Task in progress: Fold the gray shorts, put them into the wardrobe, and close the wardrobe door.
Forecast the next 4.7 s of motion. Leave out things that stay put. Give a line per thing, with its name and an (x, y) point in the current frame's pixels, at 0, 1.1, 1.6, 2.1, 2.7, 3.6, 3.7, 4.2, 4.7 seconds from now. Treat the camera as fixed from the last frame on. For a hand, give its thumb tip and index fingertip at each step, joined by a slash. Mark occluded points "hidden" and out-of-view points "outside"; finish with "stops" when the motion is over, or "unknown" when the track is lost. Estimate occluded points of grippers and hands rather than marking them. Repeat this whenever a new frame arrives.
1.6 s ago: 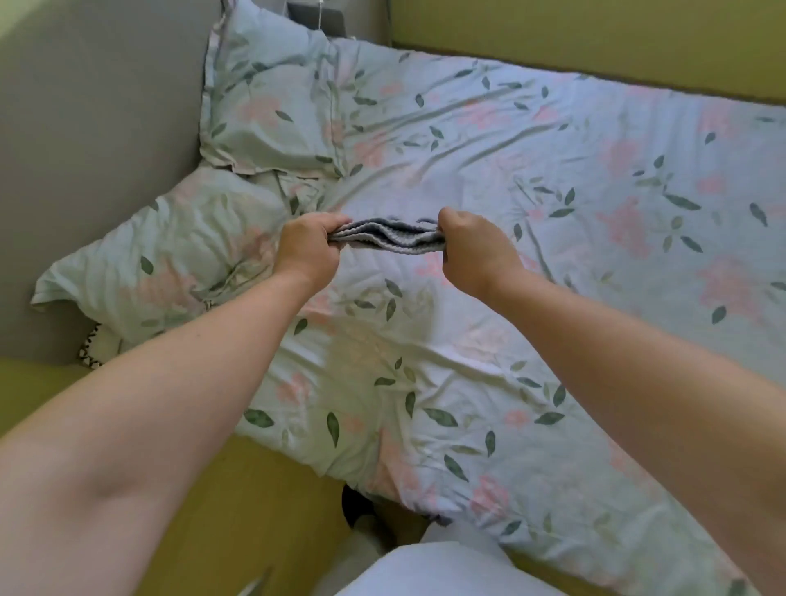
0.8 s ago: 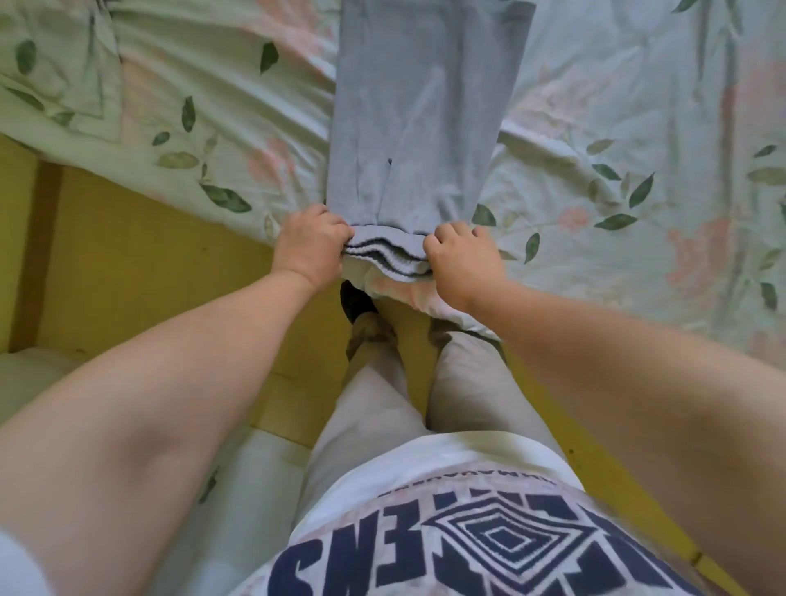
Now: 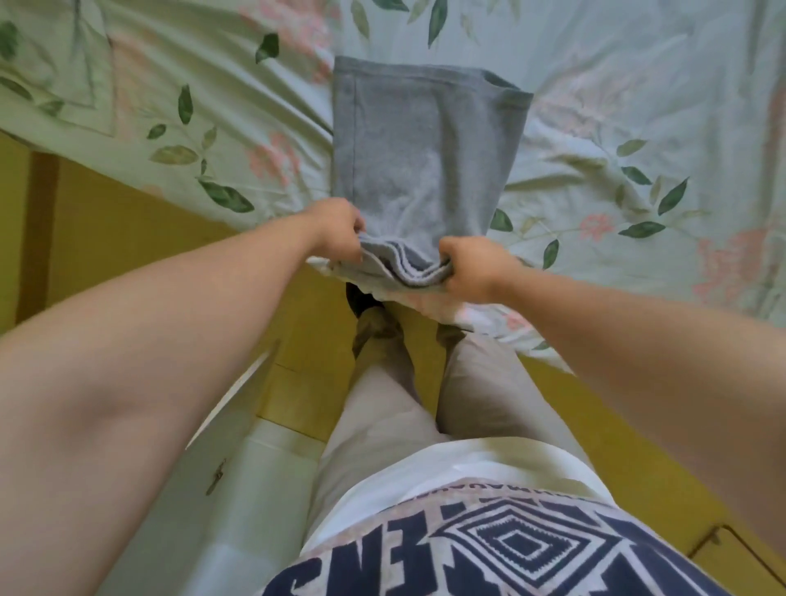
light gray shorts: (420, 172) (423, 164) (423, 176) (418, 193) (395, 287) hidden hidden hidden hidden
left hand: (356, 263)/(353, 255) (397, 133)/(406, 80) (389, 128)/(401, 120) (390, 229)/(407, 184) (339, 317)/(358, 249) unknown
right hand: (447, 278)/(451, 270) (463, 138)/(465, 96) (478, 141)/(467, 120) (448, 233)/(445, 199) (453, 264)/(421, 241) unknown

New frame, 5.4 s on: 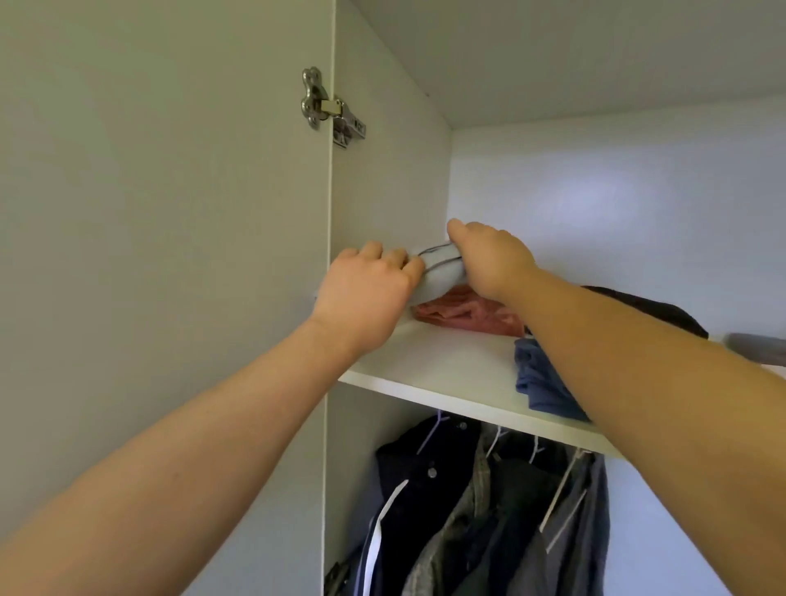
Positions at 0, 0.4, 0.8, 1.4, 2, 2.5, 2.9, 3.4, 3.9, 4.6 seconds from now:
light gray shorts: (432, 273) (406, 325) (410, 320) (403, 344) stops
folded blue garment: (543, 379) (543, 379) (543, 379) (583, 366) (514, 311) (411, 284) (405, 295) (418, 303) stops
folded white garment: (766, 429) (766, 429) (766, 429) (766, 429) (766, 429) (766, 429) (766, 429) outside (748, 415) (734, 390)
left hand: (376, 295)/(404, 273) (405, 344)/(414, 334) (437, 351)/(421, 341) (596, 403)/(544, 397) (489, 364)/(493, 341) (364, 305)/(370, 300) (435, 312)/(451, 300) (728, 371)/(716, 383) (701, 395)/(682, 392) outside
right hand: (469, 263)/(464, 245) (441, 337)/(442, 324) (459, 315)/(468, 301) (567, 341)/(594, 366) (524, 294)/(519, 285) (423, 285)/(426, 279) (449, 279)/(460, 290) outside outside outside

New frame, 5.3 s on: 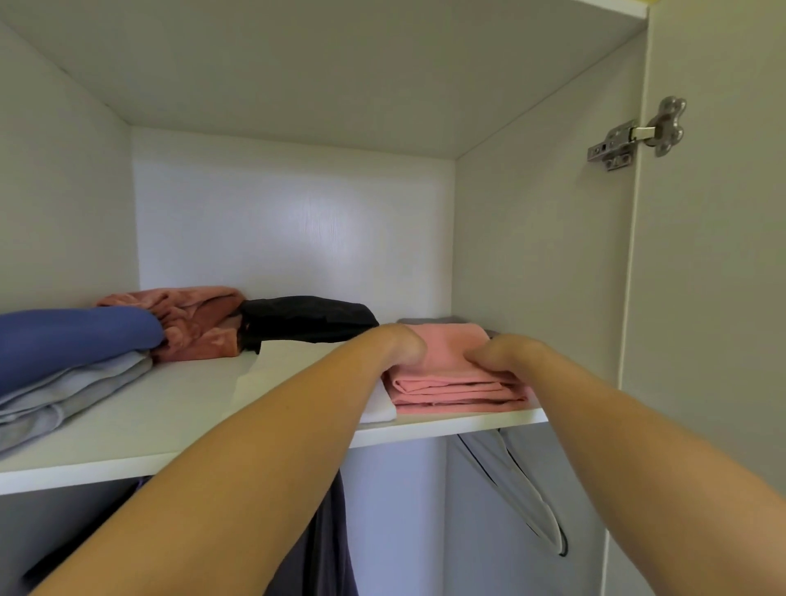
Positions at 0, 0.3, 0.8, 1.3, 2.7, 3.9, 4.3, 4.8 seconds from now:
folded white garment: (295, 375) (295, 375) (295, 375) (295, 375) (295, 375) (296, 420) (293, 410) (426, 352)
folded pink garment: (452, 366) (467, 366) (383, 299) (307, 366) (296, 361) (308, 362) (298, 357) (419, 293)
folded dark gray garment: (430, 321) (430, 321) (430, 321) (430, 321) (450, 365) (330, 413) stops
left hand: (409, 356)/(400, 362) (425, 363)/(420, 368) (341, 270)/(344, 255) (272, 352)/(269, 339) (383, 364)/(385, 365) (273, 345)/(257, 364) (260, 347)/(257, 361) (374, 280)/(384, 294)
right hand: (469, 350)/(481, 360) (475, 349)/(488, 362) (401, 266)/(409, 272) (339, 342)/(363, 327) (426, 324)/(441, 338) (338, 338)/(357, 350) (323, 328)/(323, 337) (441, 263)/(440, 272)

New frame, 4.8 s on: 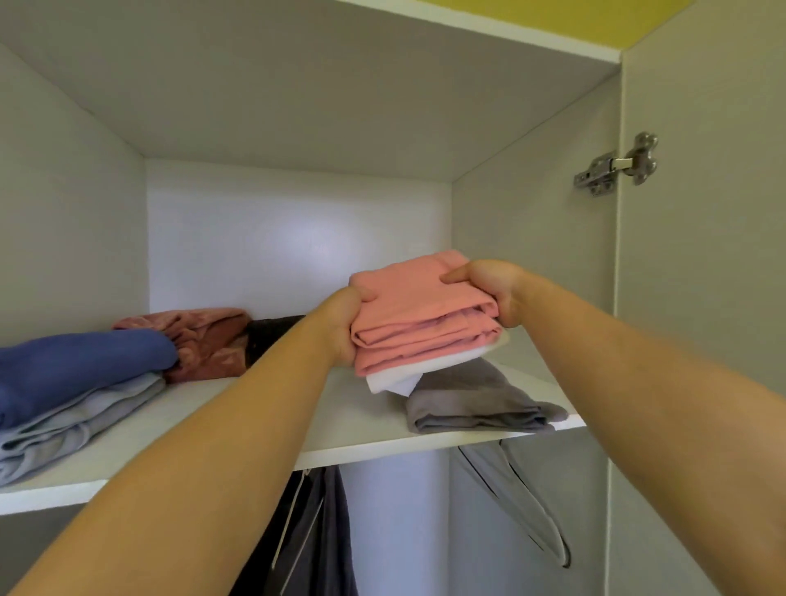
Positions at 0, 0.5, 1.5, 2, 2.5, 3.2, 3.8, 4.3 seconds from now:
folded white garment: (430, 367) (473, 410) (326, 415) stops
folded pink garment: (421, 312) (464, 360) (320, 359) stops
purple-gray shirt on hanger: (313, 541) (313, 541) (313, 541) outside outside outside (497, 573) (497, 573)
dark teal jacket on hanger: (243, 565) (243, 565) (243, 565) outside outside outside outside outside
plaid shirt on hanger: (194, 579) (194, 579) (194, 579) (194, 579) (194, 579) (194, 579) outside outside
left hand: (379, 301)/(388, 314) (432, 349)/(427, 362) (276, 471)/(271, 476) outside/(225, 580) outside/(300, 548) (408, 552)/(392, 533) outside/(232, 544) (311, 572)/(283, 541)
right hand: (442, 284)/(441, 293) (492, 352)/(502, 376) (368, 417)/(375, 418) (274, 576)/(287, 572) (410, 560)/(414, 549) (505, 539)/(511, 513) (397, 585)/(393, 535) (388, 593)/(393, 544)

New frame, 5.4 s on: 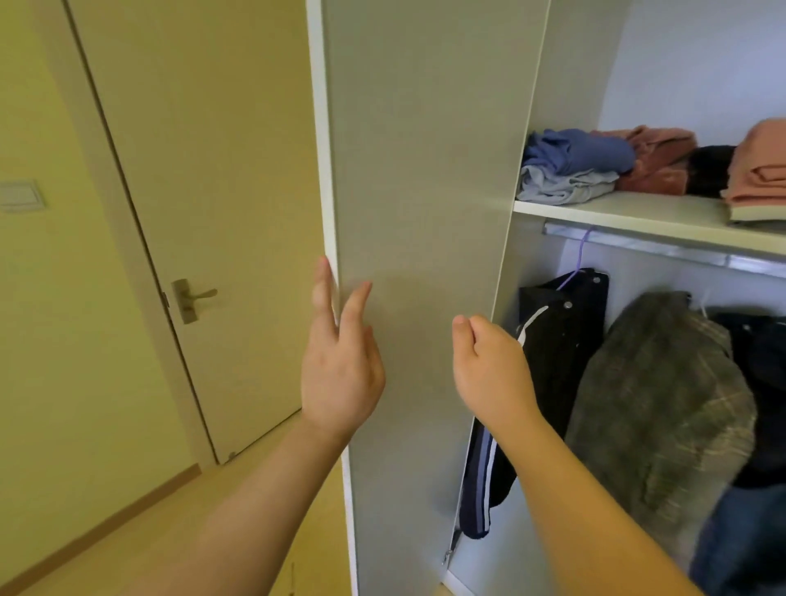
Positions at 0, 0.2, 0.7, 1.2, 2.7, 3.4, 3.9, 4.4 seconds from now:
white wardrobe door: (418, 283) (436, 285) (640, 280) (666, 261) outside stops
left hand: (360, 326)/(363, 285) (410, 347)/(419, 307) (703, 413)/(708, 334) (778, 349)/outside outside outside outside (750, 333)/(765, 294)
right hand: (462, 317)/(468, 355) (497, 323)/(500, 365) (713, 363)/(698, 405) outside unknown

